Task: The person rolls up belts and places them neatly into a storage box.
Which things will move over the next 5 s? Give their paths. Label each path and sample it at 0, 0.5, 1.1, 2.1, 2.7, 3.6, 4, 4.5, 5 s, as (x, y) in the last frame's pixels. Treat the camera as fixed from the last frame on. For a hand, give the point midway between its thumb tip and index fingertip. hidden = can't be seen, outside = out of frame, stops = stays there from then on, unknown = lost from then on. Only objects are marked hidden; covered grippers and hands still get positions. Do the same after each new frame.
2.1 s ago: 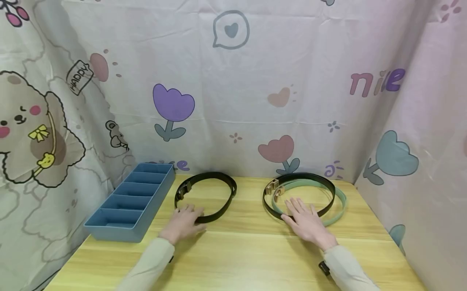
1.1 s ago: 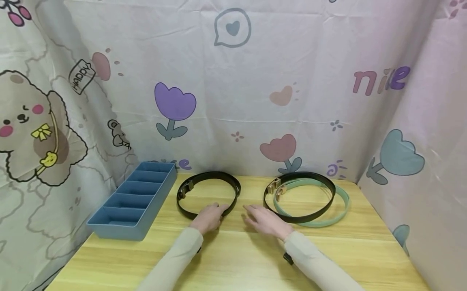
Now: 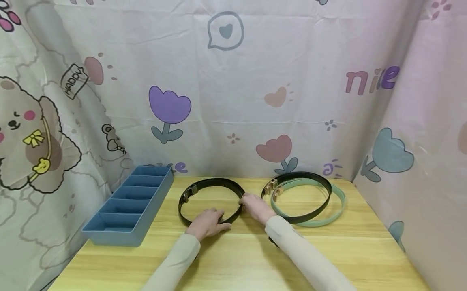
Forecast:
black belt with dark metal buckle: (212, 202) (215, 209) (215, 209) (224, 207) stops
left hand: (221, 227) (231, 222) (238, 219) (231, 236) (220, 233) (242, 240) (243, 245) (242, 240) (240, 245)
right hand: (236, 208) (238, 226) (240, 214) (242, 233) (248, 236) (242, 230) (242, 235) (242, 241) (242, 243)

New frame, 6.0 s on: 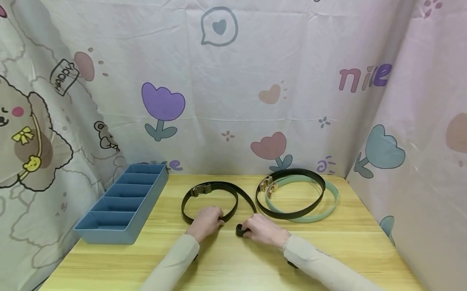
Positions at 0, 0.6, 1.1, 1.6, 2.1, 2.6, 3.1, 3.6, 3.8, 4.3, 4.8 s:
right hand: (239, 239) (248, 242) (248, 242) (238, 240) (240, 238) (239, 241) (236, 241) (237, 238) (237, 235) (235, 238) (235, 240)

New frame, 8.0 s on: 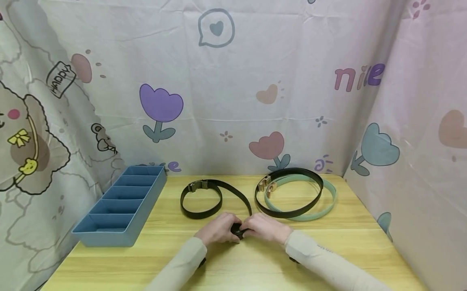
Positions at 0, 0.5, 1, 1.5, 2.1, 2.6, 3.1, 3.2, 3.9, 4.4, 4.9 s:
left hand: (236, 239) (235, 241) (234, 242) (234, 242) (233, 240) (234, 240) (238, 238) (238, 239) (235, 229) (209, 219) (186, 210)

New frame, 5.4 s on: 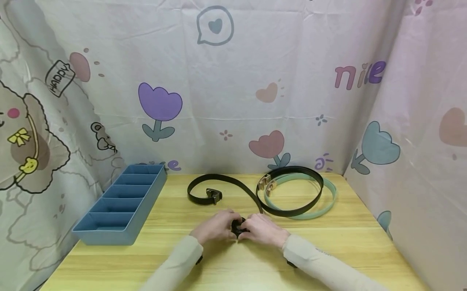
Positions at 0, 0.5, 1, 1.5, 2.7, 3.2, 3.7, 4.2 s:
left hand: (233, 232) (234, 241) stops

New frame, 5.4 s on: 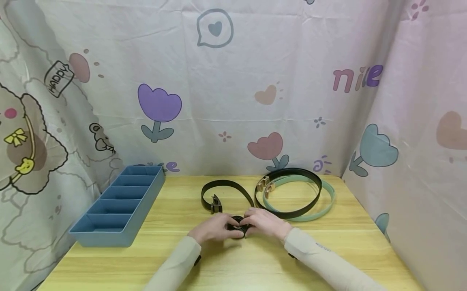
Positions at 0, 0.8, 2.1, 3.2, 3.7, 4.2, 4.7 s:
left hand: (236, 231) (199, 212) (234, 245) (236, 243) stops
right hand: (237, 234) (237, 244) (238, 237) stops

